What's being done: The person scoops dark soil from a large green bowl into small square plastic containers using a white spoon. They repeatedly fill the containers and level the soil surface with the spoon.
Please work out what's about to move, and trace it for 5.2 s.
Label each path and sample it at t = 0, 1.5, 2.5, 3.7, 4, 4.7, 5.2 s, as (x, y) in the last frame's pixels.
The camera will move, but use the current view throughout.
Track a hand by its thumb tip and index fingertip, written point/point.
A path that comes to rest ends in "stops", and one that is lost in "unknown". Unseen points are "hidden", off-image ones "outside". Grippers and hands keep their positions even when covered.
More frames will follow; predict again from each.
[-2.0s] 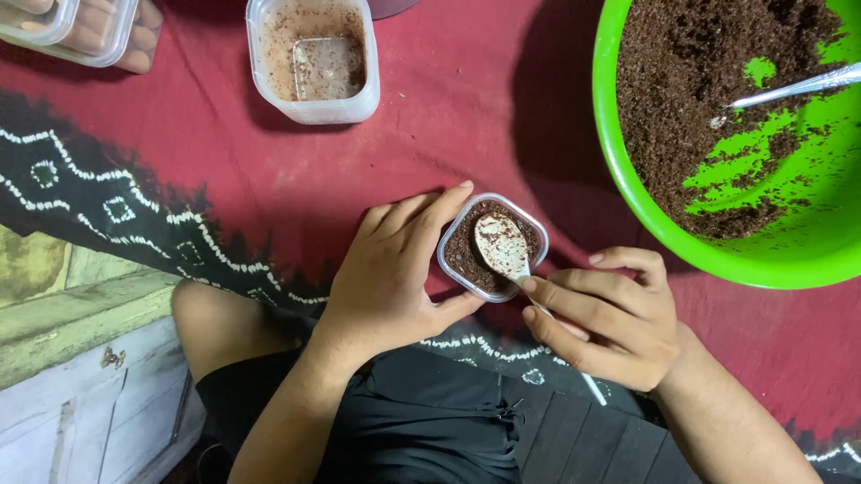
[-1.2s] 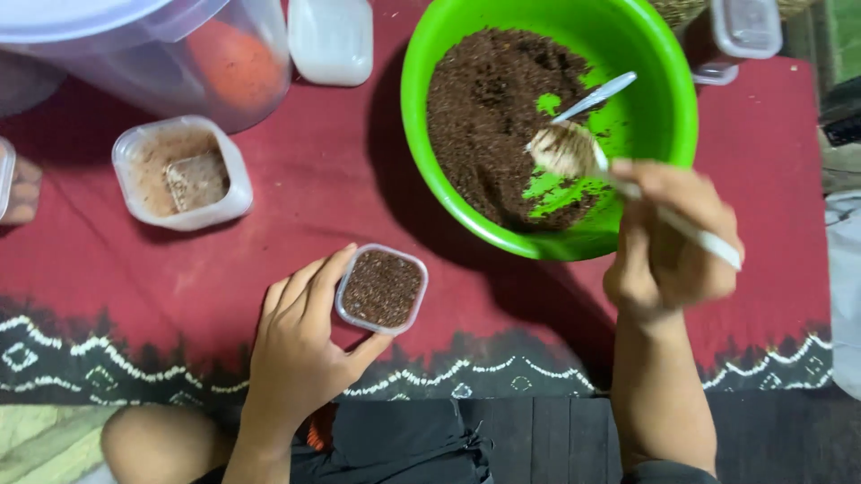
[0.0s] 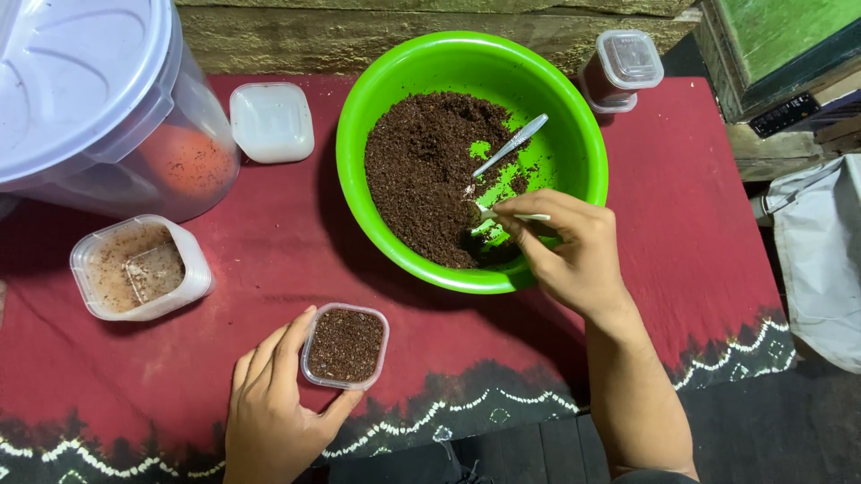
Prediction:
small square plastic container of soil: (344, 347) (472, 186) (331, 374) (351, 372) stops
white plastic spoon: (500, 215) (554, 199) (399, 385) (394, 403) (389, 415) (384, 412) (384, 399)
left hand: (366, 380)/(311, 315) (496, 230)/(436, 165) (365, 398)/(294, 352) (372, 385)/(303, 355) (358, 386)/(303, 355) (365, 386)/(302, 355) (376, 387)/(304, 354)
right hand: (502, 218)/(497, 214) (575, 215)/(542, 221) (416, 405)/(418, 392) (406, 435)/(416, 426) (401, 443)/(414, 438) (403, 440)/(407, 438) (397, 428)/(407, 426)

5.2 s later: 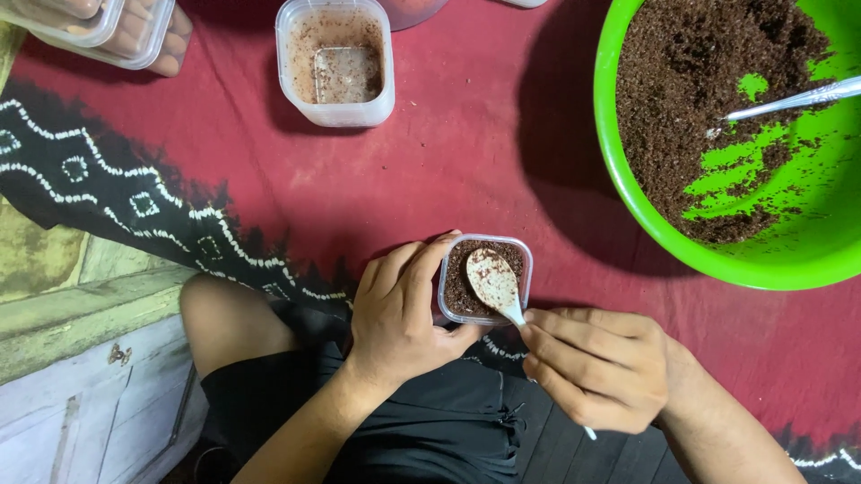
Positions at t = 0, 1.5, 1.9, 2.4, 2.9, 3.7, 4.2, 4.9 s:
white plastic spoon: (522, 328) (519, 346) (517, 338) (518, 323) (527, 318) (550, 328) (544, 336) (543, 320)
right hand: (527, 364)/(539, 368) (529, 384)/(537, 387) (534, 381)/(534, 381) (531, 368)/(535, 361) (556, 365)/(545, 344) (568, 365)/(572, 353) (561, 371)/(567, 357) (554, 352)/(566, 345)

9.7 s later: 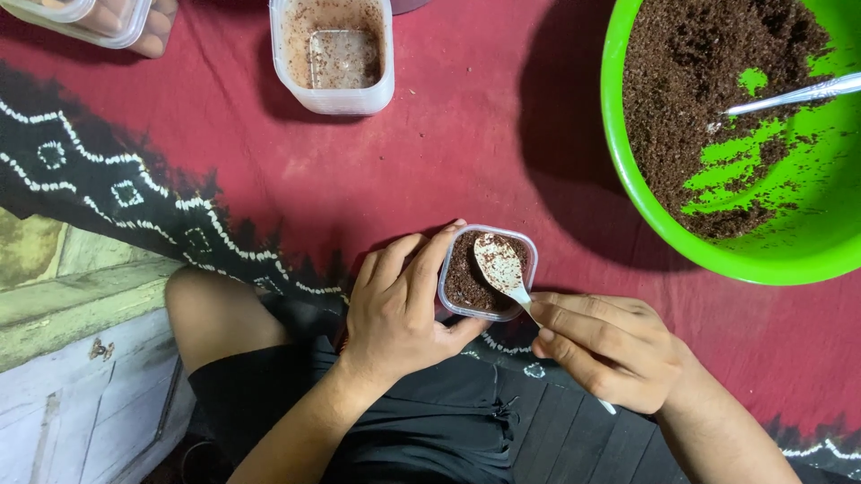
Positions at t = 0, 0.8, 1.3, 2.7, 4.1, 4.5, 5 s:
left hand: (496, 297)/(454, 228) (498, 298)/(454, 228) (498, 301)/(456, 229) (487, 304)/(449, 241) (503, 313)/(464, 232) (490, 302)/(449, 238) (475, 306)/(458, 230)
right hand: (554, 345)/(552, 344) (553, 347)/(554, 344) (541, 350)/(551, 349) (536, 351)/(534, 340) (551, 334)/(542, 325) (527, 322)/(521, 304) (544, 360)/(515, 323)

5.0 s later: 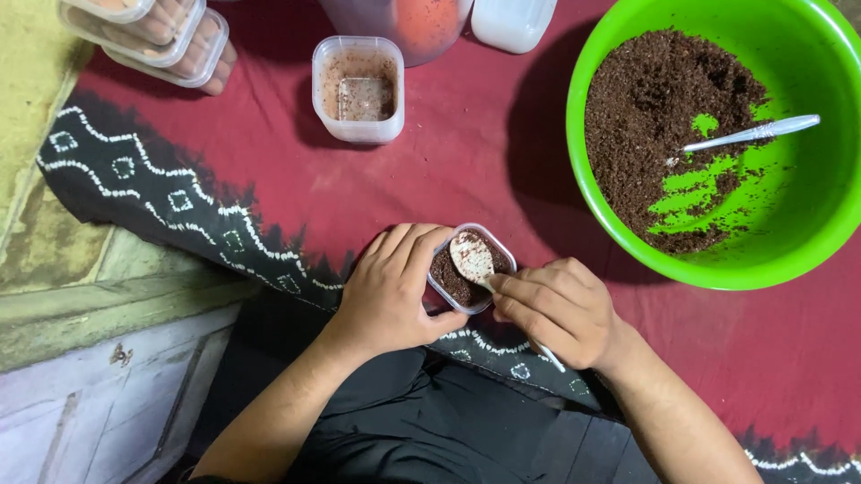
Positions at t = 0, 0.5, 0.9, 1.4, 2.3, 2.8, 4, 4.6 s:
white plastic spoon: (500, 294) (502, 305) (504, 300) (505, 296) (522, 306) (521, 299) (501, 309) (506, 310)
right hand: (517, 330)/(498, 308) (508, 329)/(500, 320) (522, 345)/(504, 317) (524, 336)/(503, 313) (533, 322)/(518, 316) (526, 311)/(516, 310) (498, 325)/(500, 325) (506, 326)/(503, 320)

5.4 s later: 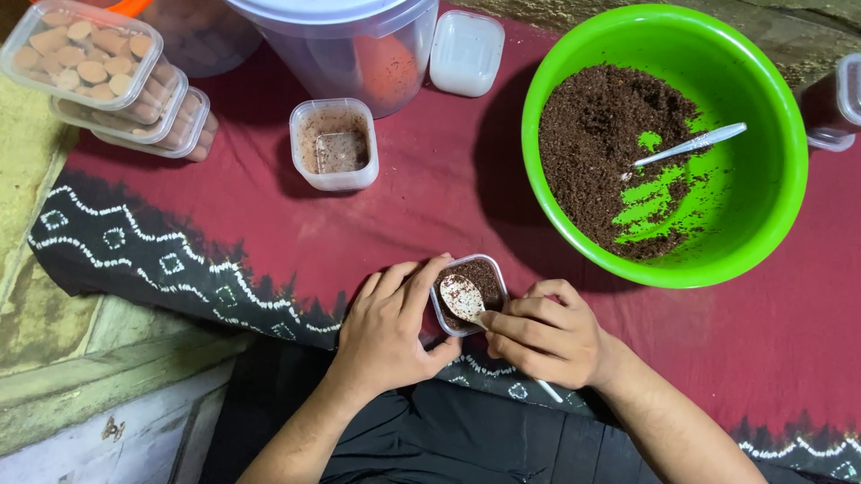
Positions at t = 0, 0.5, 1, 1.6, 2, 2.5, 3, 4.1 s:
white plastic spoon: (492, 332) (488, 331) (493, 342) (510, 330) (499, 323) (501, 312) (506, 320) (494, 315)
left hand: (448, 333)/(446, 252) (449, 331)/(447, 252) (445, 324)/(441, 255) (452, 320)/(437, 242) (482, 322)/(434, 237) (462, 323)/(435, 244) (481, 329)/(446, 244) (452, 306)/(437, 247)
right hand: (488, 343)/(494, 345) (485, 344)/(490, 345) (492, 363)/(493, 354) (513, 344)/(502, 338) (500, 332)/(500, 329) (493, 325)/(501, 318) (499, 327)/(503, 324) (481, 331)/(493, 314)

